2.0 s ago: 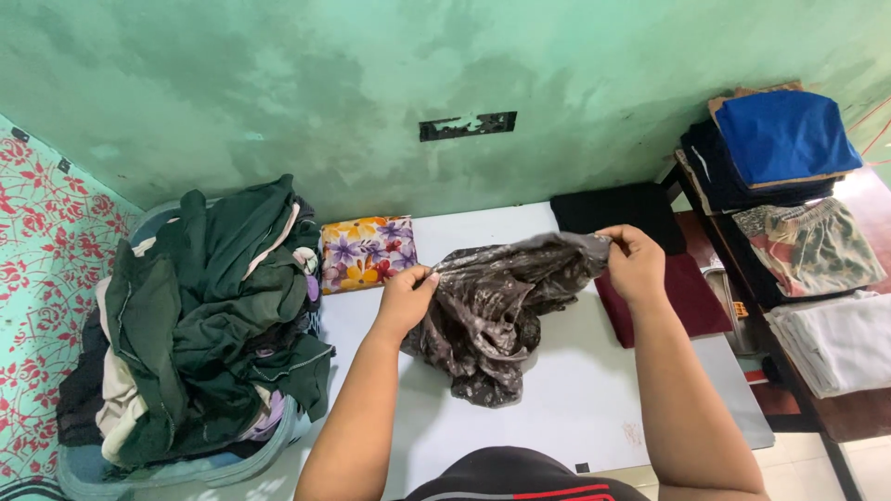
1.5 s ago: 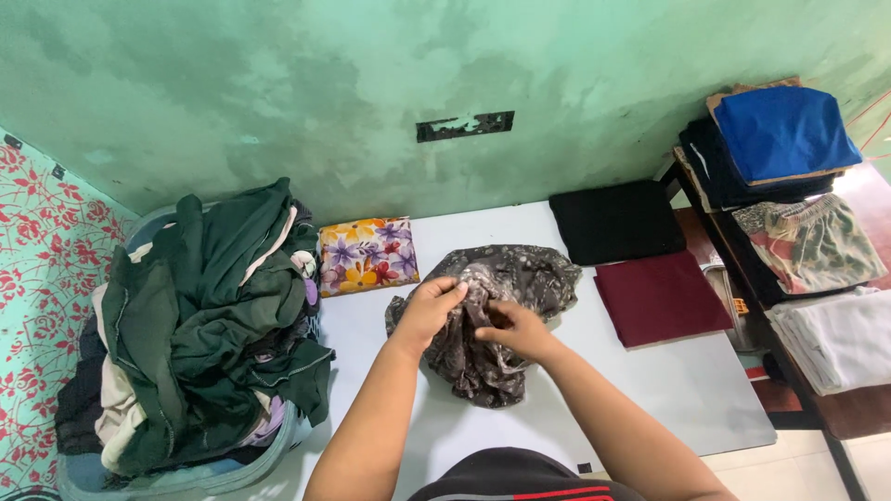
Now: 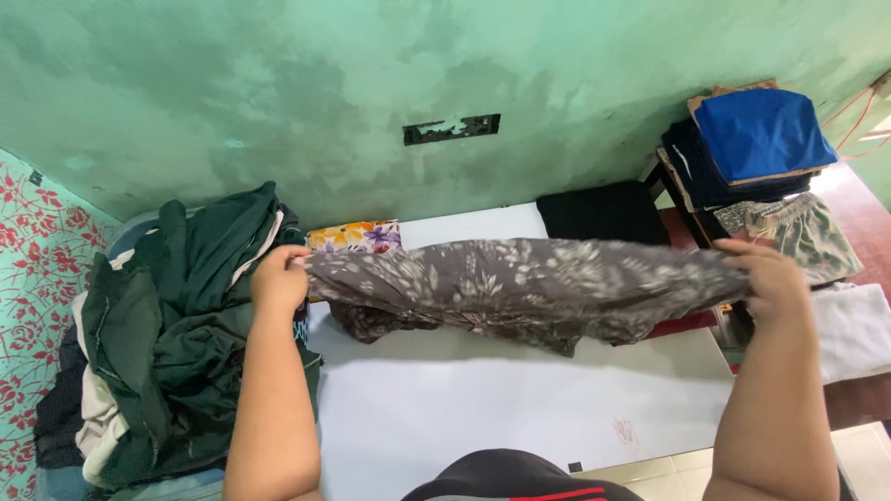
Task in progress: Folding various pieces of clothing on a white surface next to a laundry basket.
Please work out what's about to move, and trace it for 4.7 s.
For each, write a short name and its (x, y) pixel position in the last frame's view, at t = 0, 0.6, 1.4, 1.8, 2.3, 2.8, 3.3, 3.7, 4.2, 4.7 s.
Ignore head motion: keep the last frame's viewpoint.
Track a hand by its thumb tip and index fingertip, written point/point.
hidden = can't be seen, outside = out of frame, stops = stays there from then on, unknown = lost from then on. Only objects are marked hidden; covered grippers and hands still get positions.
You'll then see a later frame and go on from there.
gray-brown floral garment: (518, 289) (520, 309) (523, 235) (514, 288) (521, 273) (528, 238) (510, 319) (497, 336) (488, 329) (490, 276)
left hand: (300, 258)/(304, 251) (350, 304)/(356, 290) (315, 206)/(297, 165) (349, 250)/(319, 214) (317, 253)/(321, 244) (143, 200)/(87, 157) (416, 260)/(369, 216) (481, 276)/(463, 226) (435, 258)/(434, 260) (293, 197)/(291, 201)
right hand: (738, 261)/(728, 244) (682, 282)/(668, 273) (778, 199)/(778, 187) (658, 304)/(677, 302) (742, 233)/(737, 234) outside/(876, 161) (634, 237)/(648, 219) (500, 279)/(502, 273) (541, 257)/(540, 245) (734, 208)/(731, 192)

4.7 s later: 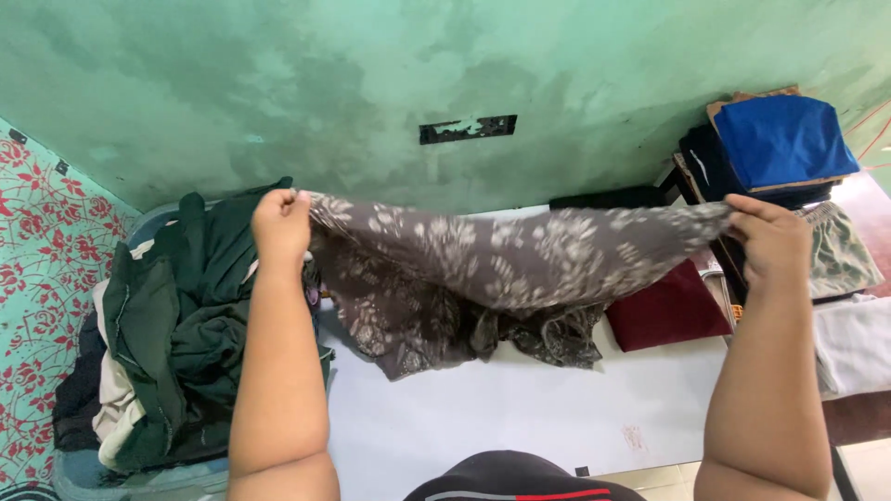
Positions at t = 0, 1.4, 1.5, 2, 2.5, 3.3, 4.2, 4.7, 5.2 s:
gray-brown floral garment: (494, 276) (529, 238) (527, 251) (513, 264) (516, 268) (493, 285) (488, 334) (496, 339) (498, 327)
left hand: (302, 193)/(300, 197) (226, 175)/(206, 166) (241, 208)/(233, 203) (279, 289)/(265, 282) (259, 266)/(252, 259) (227, 251)/(220, 241) (488, 284)/(498, 280) (487, 302)/(493, 289) (434, 280)/(447, 270)
right hand: (740, 214)/(738, 198) (796, 105)/(803, 79) (786, 103)/(791, 85) (704, 130)/(699, 119) (753, 165)/(739, 155) (779, 254)/(775, 243) (510, 291)/(514, 289) (515, 286)/(508, 281) (535, 250)/(532, 242)

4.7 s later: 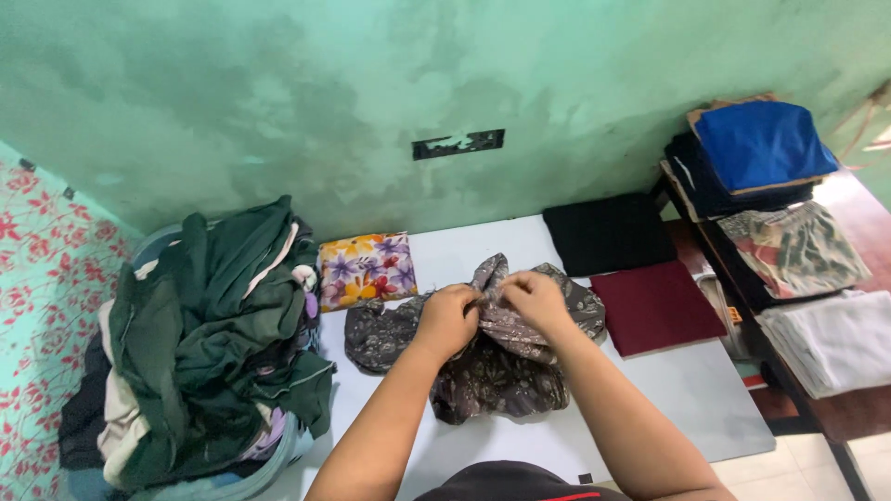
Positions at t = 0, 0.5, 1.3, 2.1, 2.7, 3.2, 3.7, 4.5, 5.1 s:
gray-brown floral garment: (484, 345) (485, 334) (470, 255) (451, 192) (497, 302) (474, 308) (459, 308) (466, 314) (492, 302)
left hand: (474, 309)/(479, 296) (420, 289)/(433, 279) (207, 223)/(209, 202) (163, 163)/(148, 148) (379, 405)/(392, 400) (406, 404)/(419, 399) (403, 416)/(409, 419) (414, 409)/(415, 403) (523, 409)/(529, 396)
right hand: (503, 293)/(495, 288) (521, 257)/(518, 250) (805, 164)/(793, 170) (845, 86)/(853, 71) (662, 330)/(662, 335) (563, 327)/(559, 319) (490, 386)/(481, 377) (480, 432)/(469, 419) (546, 381)/(530, 365)

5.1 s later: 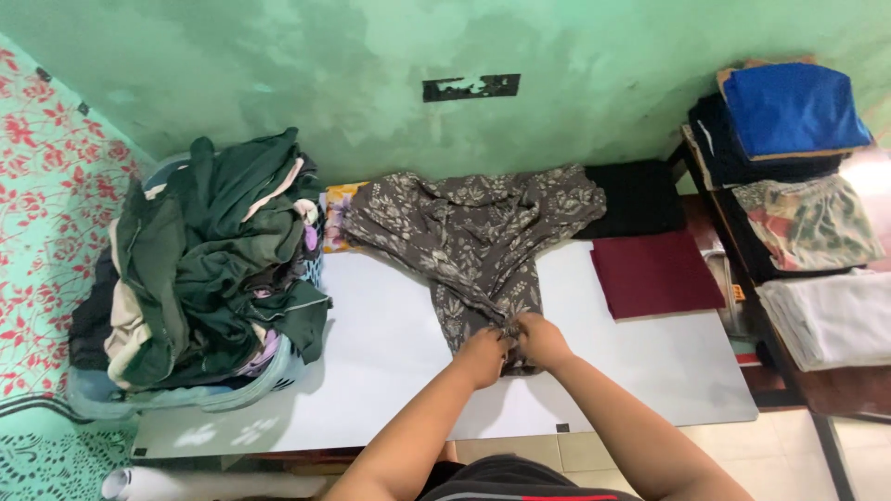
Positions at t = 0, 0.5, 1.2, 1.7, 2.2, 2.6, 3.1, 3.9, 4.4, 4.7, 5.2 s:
gray-brown floral garment: (480, 250) (482, 252) (482, 249) (476, 250) (478, 237) (479, 188) (431, 136) (452, 238) (478, 289) (483, 288) (487, 300)
left hand: (498, 354)/(506, 344) (461, 363)/(464, 351) (460, 383)/(463, 366) (462, 357)/(470, 346) (466, 346)/(465, 338) (437, 148)/(436, 128) outside (600, 260)/(614, 236) (578, 326)/(578, 304) (435, 296)/(421, 269) (415, 332)/(398, 305)
right hand: (525, 331)/(512, 316) (510, 360)/(503, 351) (515, 371)/(506, 354) (519, 350)/(519, 342) (526, 332)/(523, 323) (553, 128)/(545, 111) outside (604, 184)/(588, 181) (624, 284)/(612, 281) (616, 279)/(617, 274) (522, 308)/(515, 274)

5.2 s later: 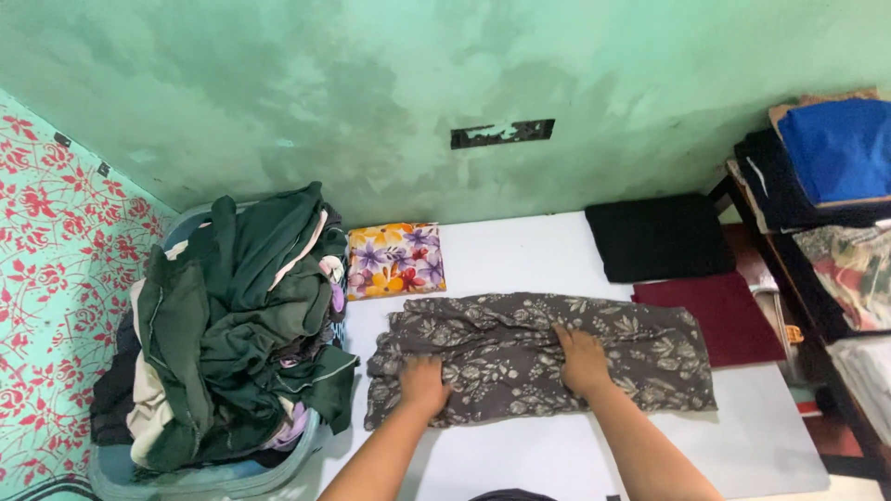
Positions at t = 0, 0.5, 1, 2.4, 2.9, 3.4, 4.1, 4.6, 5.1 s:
left hand: (454, 394)/(434, 363) (431, 373)/(442, 361) (446, 390)/(441, 359) (478, 440)/(471, 417) (436, 416)/(438, 405) (414, 341)/(417, 334) (416, 345)/(416, 336) (421, 328)/(421, 305) (415, 339)/(377, 327)
right hand: (567, 364)/(557, 326) (568, 382)/(558, 359) (589, 395)/(579, 373) (648, 402)/(638, 377) (663, 410)/(658, 384) (659, 365)/(657, 351) (668, 354)/(660, 342) (667, 350)/(679, 329) (664, 360)/(694, 370)

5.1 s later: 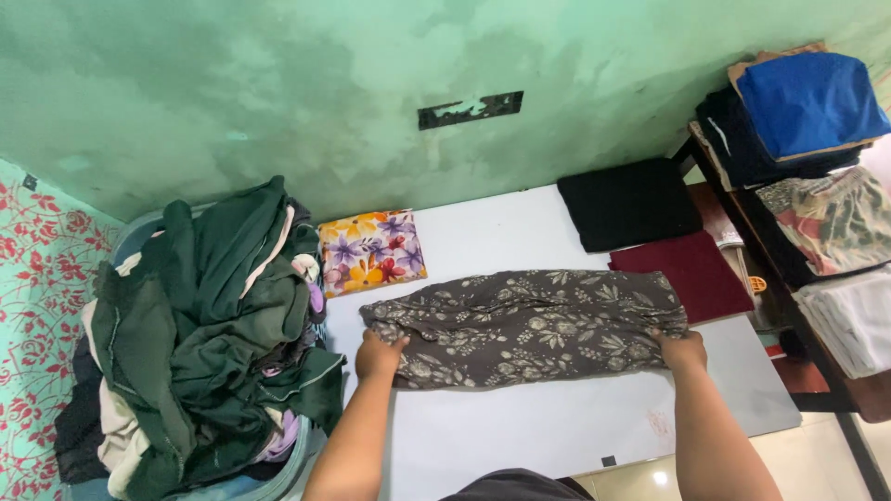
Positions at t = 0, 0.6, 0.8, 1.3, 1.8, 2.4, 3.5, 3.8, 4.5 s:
gray-brown floral garment: (522, 328) (514, 338) (509, 338) (508, 336) (509, 345) stops
left hand: (405, 338)/(363, 330) (446, 356)/(435, 325) (431, 335)/(425, 315) (425, 317)/(429, 291) (464, 351)/(457, 317) (381, 305)/(376, 290) (432, 339)/(422, 312) (486, 356)/(475, 323) (493, 364)/(476, 332)
right hand: (651, 330)/(680, 336) (581, 331)/(593, 323) (562, 333)/(568, 308) (533, 316)/(535, 299) (516, 340)/(514, 309) (561, 313)/(580, 295) (543, 327)/(549, 301) (567, 327)/(568, 307) (657, 303)/(666, 302)

